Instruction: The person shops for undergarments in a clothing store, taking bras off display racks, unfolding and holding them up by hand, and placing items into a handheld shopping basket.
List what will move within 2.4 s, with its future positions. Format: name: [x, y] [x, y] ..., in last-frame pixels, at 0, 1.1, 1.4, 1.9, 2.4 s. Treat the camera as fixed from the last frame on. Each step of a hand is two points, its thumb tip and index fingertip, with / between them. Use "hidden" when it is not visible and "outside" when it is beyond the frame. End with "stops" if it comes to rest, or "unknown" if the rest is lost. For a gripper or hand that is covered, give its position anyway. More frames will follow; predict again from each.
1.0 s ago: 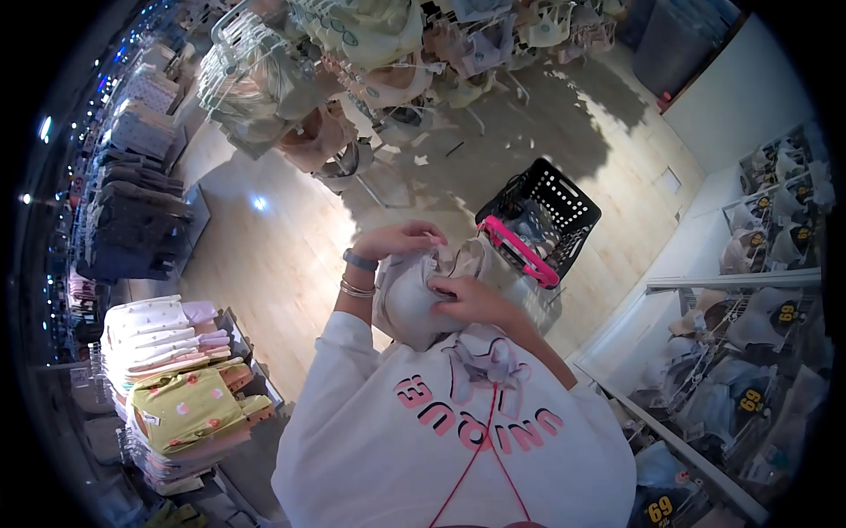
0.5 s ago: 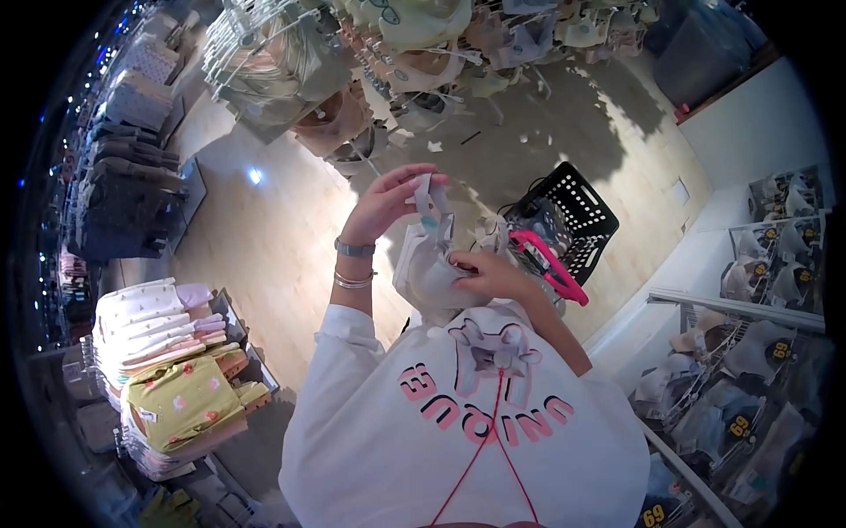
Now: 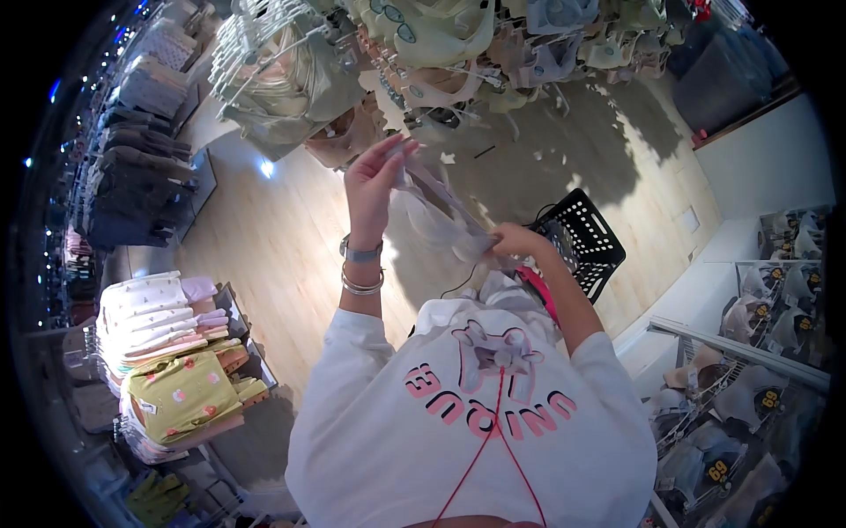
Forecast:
pale beige bra: [443, 218] [479, 163] [482, 138] [490, 138] [486, 152]
left hand: [399, 155]/[402, 137] [423, 127]/[423, 124] [422, 112]/[421, 109] [426, 113]/[425, 113] [418, 127]/[417, 128]
right hand: [491, 255]/[486, 245] [527, 189]/[533, 183] [536, 165]/[532, 158] [553, 156]/[554, 154] [555, 174]/[565, 179]

